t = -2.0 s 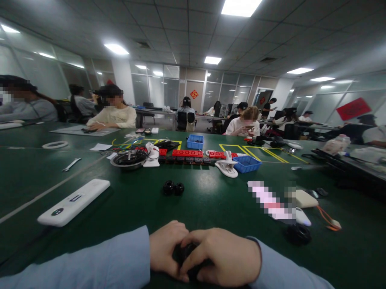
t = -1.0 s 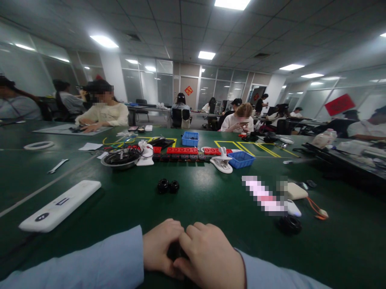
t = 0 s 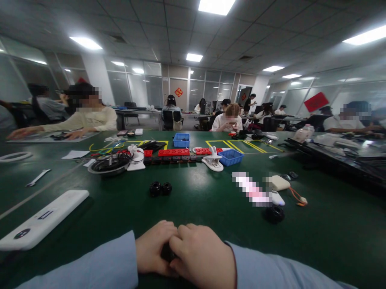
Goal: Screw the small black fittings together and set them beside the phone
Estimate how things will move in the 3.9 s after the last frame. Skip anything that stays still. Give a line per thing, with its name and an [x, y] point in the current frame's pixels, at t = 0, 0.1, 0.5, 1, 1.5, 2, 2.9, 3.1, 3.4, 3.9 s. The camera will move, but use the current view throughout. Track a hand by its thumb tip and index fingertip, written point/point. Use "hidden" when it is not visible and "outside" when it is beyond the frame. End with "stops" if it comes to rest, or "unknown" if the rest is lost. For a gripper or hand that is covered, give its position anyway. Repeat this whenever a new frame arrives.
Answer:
right hand: [172, 265]/[174, 250] [173, 268]/[173, 254] [181, 269]/[174, 263] [186, 264]/[171, 271] [184, 266]/[173, 276] [176, 261]/[171, 250] [170, 270]/[181, 246] [169, 271]/[180, 246] [171, 274]/[181, 247] [179, 260]/[176, 249]

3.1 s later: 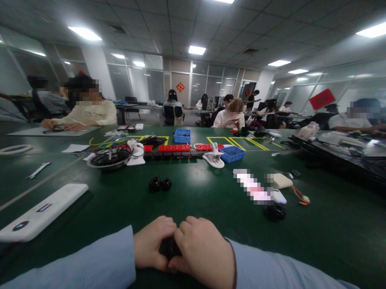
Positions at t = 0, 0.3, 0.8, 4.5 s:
right hand: [167, 268]/[179, 243] [169, 270]/[179, 244] [177, 257]/[174, 245] [181, 264]/[168, 263]

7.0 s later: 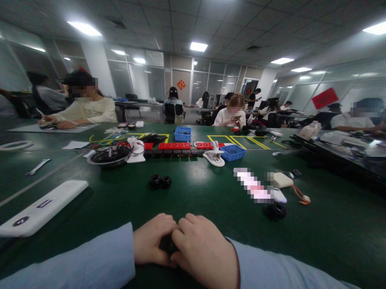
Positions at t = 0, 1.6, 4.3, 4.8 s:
left hand: [175, 267]/[178, 245] [178, 275]/[175, 247] [177, 273]/[184, 241] [178, 271]/[179, 240]
right hand: [170, 258]/[177, 242] [185, 257]/[166, 260] [170, 241]/[175, 224] [171, 238]/[174, 234]

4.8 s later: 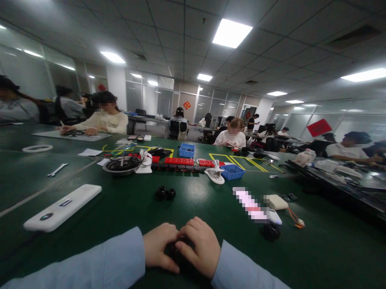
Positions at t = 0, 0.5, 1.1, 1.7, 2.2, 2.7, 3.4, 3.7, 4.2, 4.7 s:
right hand: [177, 243]/[179, 240] [179, 257]/[174, 248] [184, 269]/[174, 274] [185, 283]/[191, 282] [176, 259]/[181, 237] [175, 255]/[182, 245] [177, 254]/[181, 248] [182, 255]/[179, 251] [187, 264]/[176, 257] [187, 267]/[175, 261]

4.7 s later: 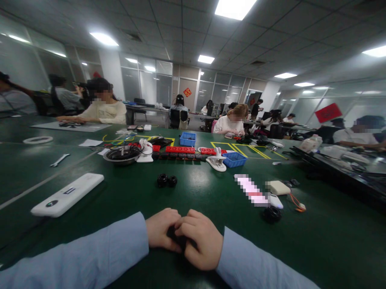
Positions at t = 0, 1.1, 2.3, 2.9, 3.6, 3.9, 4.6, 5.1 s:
left hand: [184, 254]/[181, 237] [182, 254]/[191, 233] [183, 254]/[185, 234] [180, 253]/[181, 237] stops
right hand: [188, 248]/[177, 242] [184, 234]/[176, 213] [178, 236]/[181, 230] [187, 245]/[174, 241] [190, 255]/[185, 257] [189, 255]/[179, 256] [174, 243]/[173, 224] [176, 239]/[178, 226]

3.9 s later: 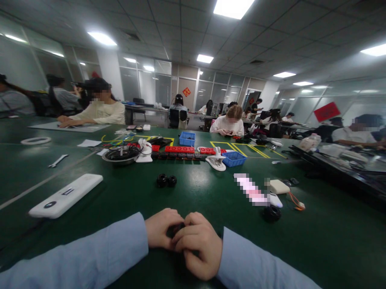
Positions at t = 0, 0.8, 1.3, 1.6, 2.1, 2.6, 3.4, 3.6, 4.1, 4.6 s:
black round plastic fitting: [177, 233] [179, 234] [180, 232] [181, 233] [178, 235] [177, 236] [182, 227] [180, 232] stops
right hand: [189, 255]/[179, 256] [174, 243]/[172, 224] [175, 239]/[178, 226] [171, 244]/[177, 227] [186, 245]/[175, 242] [185, 253]/[182, 259] [183, 229]/[178, 219] [180, 235]/[180, 223] [177, 246]/[182, 225] [188, 242]/[177, 228]

